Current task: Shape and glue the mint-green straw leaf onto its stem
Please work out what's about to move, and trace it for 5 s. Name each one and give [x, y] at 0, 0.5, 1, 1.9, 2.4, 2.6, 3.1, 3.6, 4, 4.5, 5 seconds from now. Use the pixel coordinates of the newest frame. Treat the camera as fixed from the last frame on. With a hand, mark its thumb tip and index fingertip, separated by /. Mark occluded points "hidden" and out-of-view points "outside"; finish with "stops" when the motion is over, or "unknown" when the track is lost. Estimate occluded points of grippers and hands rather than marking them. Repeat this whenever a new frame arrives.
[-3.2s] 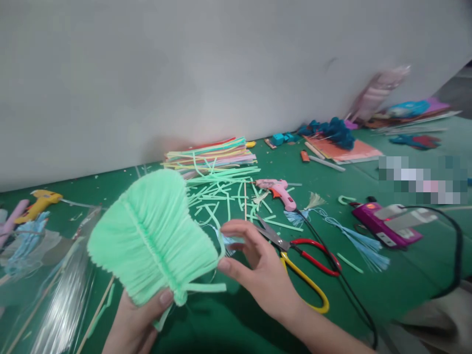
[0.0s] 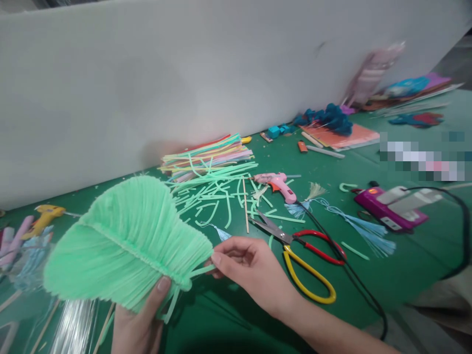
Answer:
mint-green pipe-cleaner leaf: [129, 248] [135, 269] [188, 249] [177, 232] [187, 215] [188, 217] [185, 221] [186, 219] [186, 224] [189, 225] [190, 241]
left hand: [175, 276]/[148, 251] [177, 290]/[161, 273] [160, 244]/[143, 213] [169, 204]/[169, 207] [143, 179]/[143, 173] [148, 181]/[148, 179] [144, 179]/[141, 179] [142, 180]/[138, 180] [142, 180]/[138, 179] [142, 180]/[139, 179] [149, 183]/[151, 177]
right hand: [207, 261]/[211, 258] [221, 239]/[223, 248] [239, 235]/[233, 240] [221, 178]/[199, 166] [221, 153]/[216, 155] [222, 147]/[215, 154] [217, 160]/[215, 163] [216, 170]/[208, 166] [213, 174]/[213, 179] [216, 165]/[213, 164] [217, 165]/[219, 176]

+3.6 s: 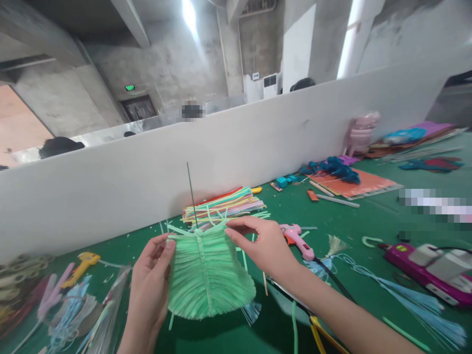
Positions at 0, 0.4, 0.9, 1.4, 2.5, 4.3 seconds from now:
mint-green pipe-cleaner leaf: [206, 275] [206, 281] [209, 282] [209, 299] [208, 285] outside
right hand: [229, 231]/[224, 227] [228, 236]/[228, 239] [230, 229]/[228, 227] [230, 231]/[232, 239] [230, 232]/[228, 237] outside/[247, 350]

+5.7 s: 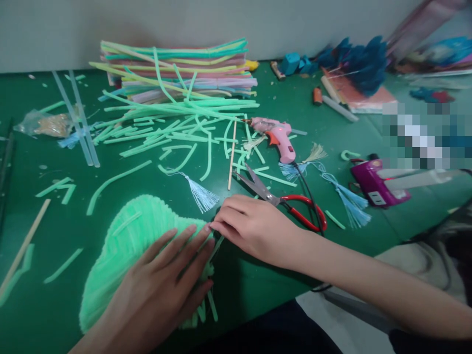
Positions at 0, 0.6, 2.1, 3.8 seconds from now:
mint-green pipe-cleaner leaf: [146, 267] [142, 270] [138, 274] hidden
scissors with red and yellow handles: [283, 207] [283, 207] [305, 233] [250, 225]
left hand: [208, 273]/[217, 245] [205, 272]/[214, 246] [185, 262]/[195, 238] unknown
right hand: [212, 224]/[220, 225] [211, 229]/[217, 232] [295, 236]/[284, 210] [257, 219]/[243, 209]

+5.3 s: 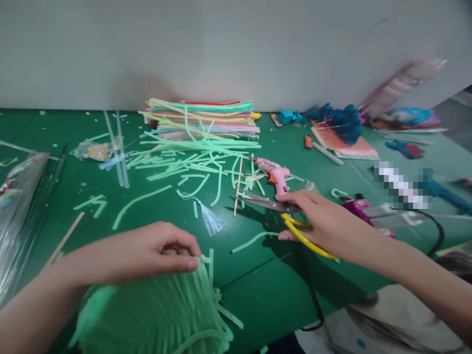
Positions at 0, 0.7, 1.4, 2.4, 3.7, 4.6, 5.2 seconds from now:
mint-green pipe-cleaner leaf: hidden [162, 313] [195, 292] [204, 296] [197, 296] [196, 300] [191, 300]
scissors with red and yellow handles: [291, 213] [270, 227] stops
right hand: [277, 232]/[278, 205] [281, 217]/[271, 212] [243, 225]/[234, 227] [232, 235]/[236, 238] [231, 260]/[233, 238] [230, 261]/[234, 241] [223, 259]/[217, 252]

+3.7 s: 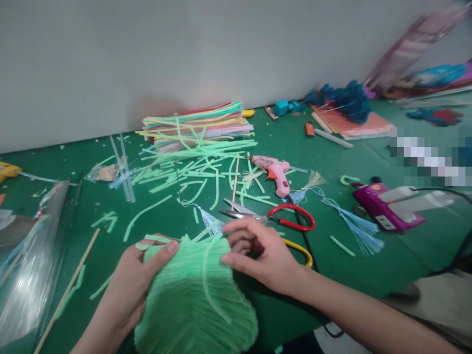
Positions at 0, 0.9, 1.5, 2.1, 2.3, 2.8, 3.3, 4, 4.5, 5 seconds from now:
mint-green pipe-cleaner leaf: [194, 300] [194, 303] [191, 304] [190, 310] [188, 310] [191, 313] [189, 314] [193, 329] [191, 333] [201, 334]
left hand: [180, 242]/[177, 245] [186, 246]/[180, 237] [193, 247]/[184, 240] [193, 249]/[185, 238] [193, 249]/[185, 239] [188, 265]/[181, 251] [184, 264]/[174, 254] [179, 281]/[172, 243] [189, 298]/[192, 298] [160, 276]/[160, 249]
right hand: [223, 263]/[225, 241] [222, 265]/[228, 244] [219, 263]/[213, 256] [217, 270]/[205, 266] [214, 277]/[208, 267] [225, 249]/[223, 227] [218, 253]/[217, 264] [201, 272]/[203, 274] [199, 280]/[197, 278] [211, 262]/[206, 267]

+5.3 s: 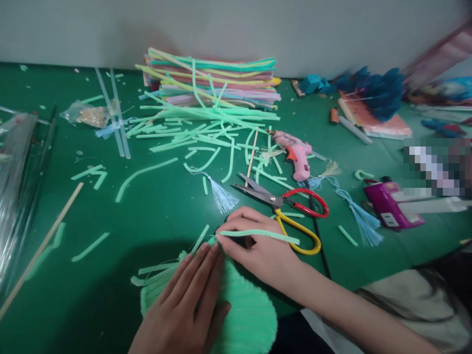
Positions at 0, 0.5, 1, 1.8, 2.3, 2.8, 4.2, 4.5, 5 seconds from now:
mint-green pipe-cleaner leaf: [218, 305] [212, 297] [213, 291] [203, 294] [203, 296] [202, 300] [200, 298] [196, 300] [204, 303]
left hand: [223, 297]/[226, 257] [205, 272]/[218, 243] [212, 269]/[220, 243] [222, 270]/[221, 247] [219, 272]/[221, 245] [213, 272]/[219, 251] unknown
right hand: [221, 233]/[217, 235] [226, 220]/[218, 221] [226, 221]/[218, 222] [220, 219]/[216, 226] [220, 230]/[214, 232] [218, 232]/[213, 230] [235, 240]/[229, 232] [231, 245]/[225, 236] [234, 242]/[235, 233]

